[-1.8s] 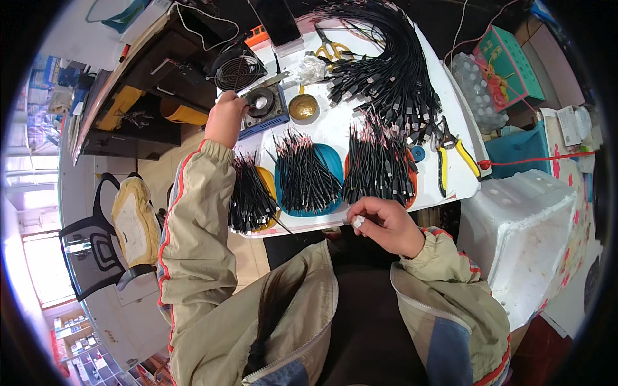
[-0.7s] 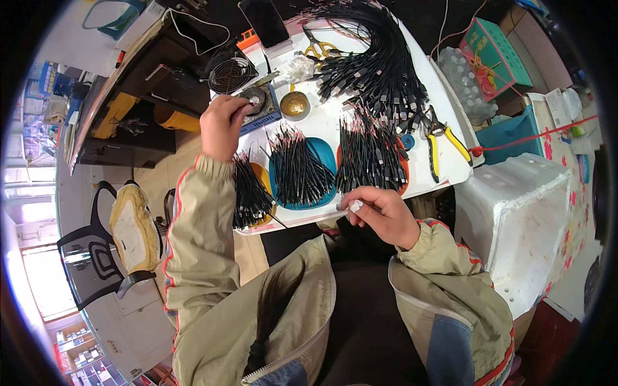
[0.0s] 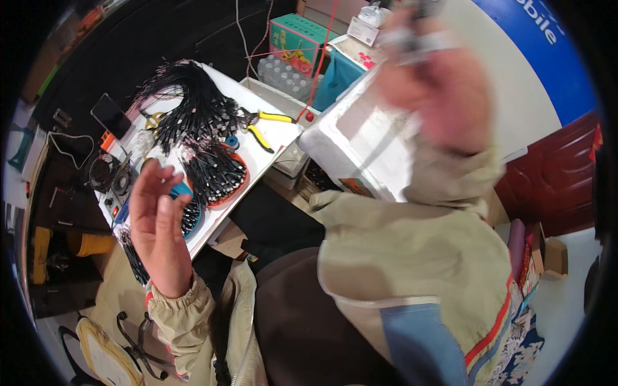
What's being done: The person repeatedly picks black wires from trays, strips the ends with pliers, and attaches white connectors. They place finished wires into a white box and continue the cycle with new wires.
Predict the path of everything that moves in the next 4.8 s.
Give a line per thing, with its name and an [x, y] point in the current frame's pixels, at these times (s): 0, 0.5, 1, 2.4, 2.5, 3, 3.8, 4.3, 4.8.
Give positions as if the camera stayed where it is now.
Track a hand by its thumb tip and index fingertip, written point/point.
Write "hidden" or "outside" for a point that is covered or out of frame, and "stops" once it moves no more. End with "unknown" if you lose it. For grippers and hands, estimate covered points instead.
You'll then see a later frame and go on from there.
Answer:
black multi-lead cable bundle: [417, 34] [373, 144] hidden hidden hidden hidden hidden hidden hidden
black multi-lead cable bundle: hidden hidden hidden hidden hidden [180, 245] [183, 237] [188, 246] [193, 238]
left hand: [163, 197]/[154, 165] [240, 222]/[241, 210] [245, 225]/[248, 215] [119, 241]/[122, 246] [120, 240]/[126, 241] [156, 236]/[159, 233] [182, 240]/[185, 232] [186, 253]/[198, 250] [192, 245]/[195, 235]
right hand: [435, 48]/[383, 44] [380, 157]/[384, 163] [348, 162]/[346, 159] [174, 192]/[180, 189] [171, 209]/[176, 205] [195, 246]/[194, 241] [186, 232]/[182, 228] [191, 243]/[187, 239] [194, 227]/[189, 227]

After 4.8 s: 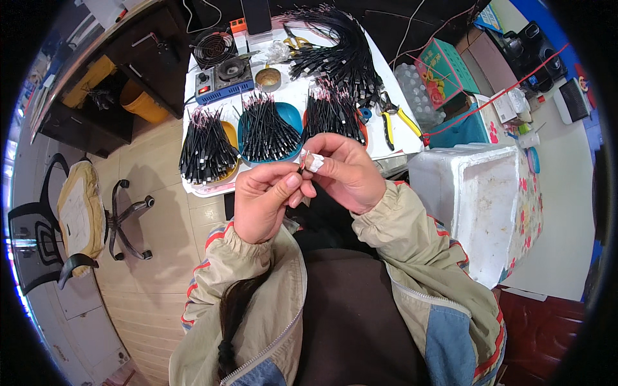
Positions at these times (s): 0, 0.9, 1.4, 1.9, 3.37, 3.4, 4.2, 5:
black multi-lead cable bundle: [300, 171] [299, 159] [306, 149] [311, 145] [289, 148] [287, 147] [243, 157] [286, 167]
left hand: [294, 176]/[304, 169] [296, 164]/[302, 160] [294, 134]/[305, 128] [306, 151]/[307, 141] [286, 153]/[294, 153] [282, 151]/[291, 151] [236, 165]/[245, 160] [282, 175]/[294, 169]
right hand: [314, 161]/[306, 158] [350, 118]/[355, 120] [323, 160]/[314, 158] [320, 140]/[321, 131] [338, 39]/[344, 43] [339, 34]/[344, 41] [292, 198]/[288, 190] [315, 149]/[314, 143]

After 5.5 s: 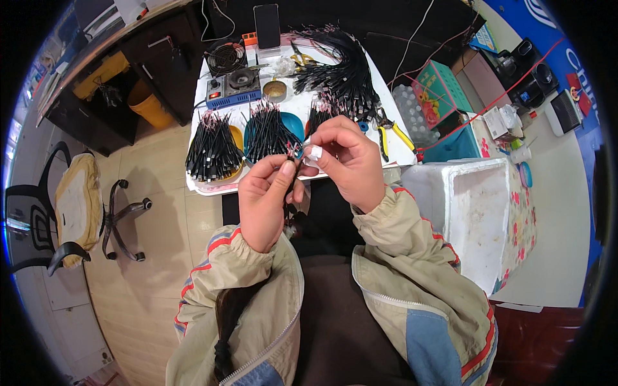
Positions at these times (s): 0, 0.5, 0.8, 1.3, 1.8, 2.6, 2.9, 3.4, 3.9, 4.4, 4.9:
black multi-lead cable bundle: [293, 161] [292, 163] [302, 173] [309, 189] [312, 192] [311, 191] [307, 188] [307, 194] [303, 201] [309, 205] [308, 205]
left hand: [287, 164]/[299, 161] [288, 168]/[298, 164] [297, 176]/[310, 177] [305, 193]/[317, 188] [308, 194]/[320, 195] [307, 193]/[318, 192] [303, 194]/[313, 194] [306, 197]/[314, 199] [298, 205]/[307, 209] [299, 214]/[302, 201] [302, 213]/[305, 203]
right hand: [310, 153]/[310, 147] [309, 157]/[297, 158] [313, 161]/[304, 162] [318, 177]/[304, 175] [316, 183]/[300, 175] [319, 182]/[299, 172] [321, 169]/[322, 178] [310, 189]/[318, 189] [327, 199]/[317, 184] [327, 210]/[322, 201] [328, 200]/[326, 193]

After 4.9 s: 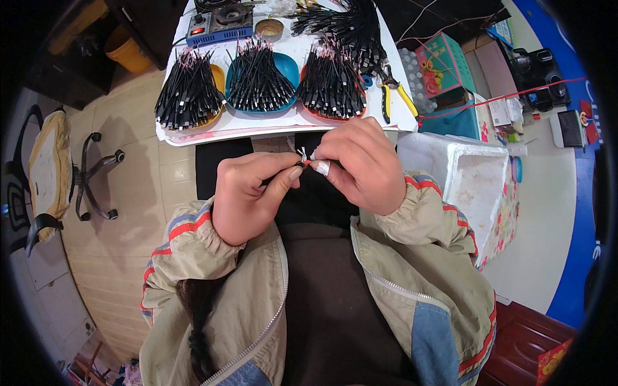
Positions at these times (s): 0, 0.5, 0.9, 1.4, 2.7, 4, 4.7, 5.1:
black multi-lead cable bundle: [301, 165] [302, 167] [293, 164] [290, 174] [284, 177] [294, 182] [297, 181] [296, 191]
left hand: [292, 175]/[297, 162] [297, 178]/[303, 169] [281, 170]/[290, 152] [286, 176]/[293, 169] [280, 180]/[288, 174] [289, 184]/[299, 175] [289, 183]/[299, 175] [287, 191]/[300, 186]
right hand: [326, 162]/[325, 153] [322, 169]/[328, 154] [314, 163]/[310, 149] [316, 179]/[316, 168] [308, 177]/[303, 165] [314, 173]/[313, 161] [314, 177]/[314, 171] [317, 195]/[312, 180]

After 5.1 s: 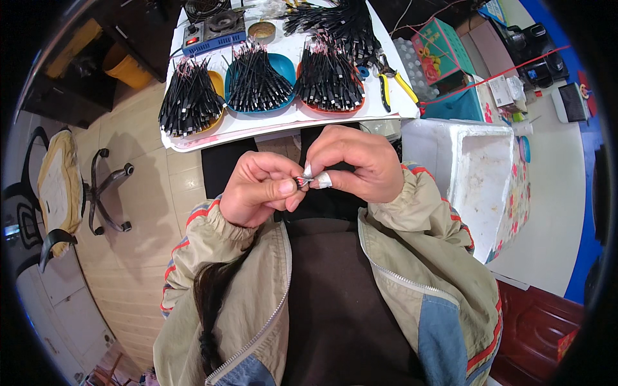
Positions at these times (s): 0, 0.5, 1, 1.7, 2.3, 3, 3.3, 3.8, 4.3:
black multi-lead cable bundle: [298, 182] [303, 193] [297, 179] [297, 169] [306, 178] [297, 106] [269, 21] [261, 33] [256, 26]
left hand: [290, 184]/[302, 178] [298, 194]/[305, 186] [291, 180]/[299, 176] [289, 169]/[300, 167] [299, 182]/[310, 172] [289, 108]/[294, 103] [267, 24]/[266, 22] [258, 42]/[256, 41] [257, 29]/[257, 26]
right hand: [320, 185]/[313, 170] [319, 193]/[319, 184] [323, 173]/[322, 156] [325, 165]/[321, 146] [317, 178]/[319, 166] [320, 109]/[314, 101] [320, 95]/[313, 100] [324, 96]/[317, 101] [330, 88]/[325, 97]

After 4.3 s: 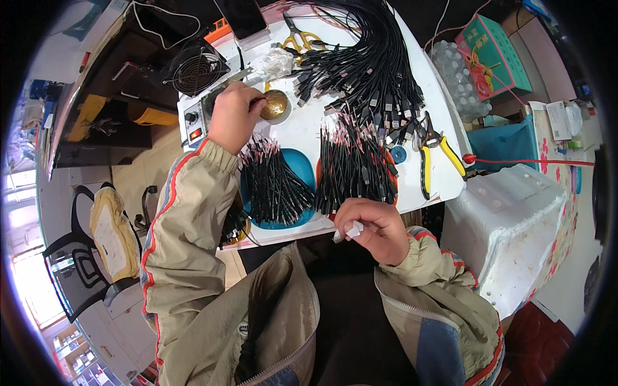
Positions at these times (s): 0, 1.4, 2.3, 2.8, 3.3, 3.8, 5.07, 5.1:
black multi-lead cable bundle: [261, 99] [217, 102] hidden [490, 247] hidden hidden hidden hidden
small clear plastic bag: [276, 63] [276, 63] [276, 63] [276, 63] [280, 62] [285, 57] [261, 44] [261, 44]
left hand: [262, 104]/[261, 98] [213, 106]/[214, 100] [325, 267]/[341, 248] [293, 182]/[315, 210] [277, 62]/[271, 55] [282, 53]/[275, 55] [202, 225]/[199, 216] [202, 221]/[200, 214]
right hand: [346, 228]/[342, 234] [335, 237]/[334, 242] unknown

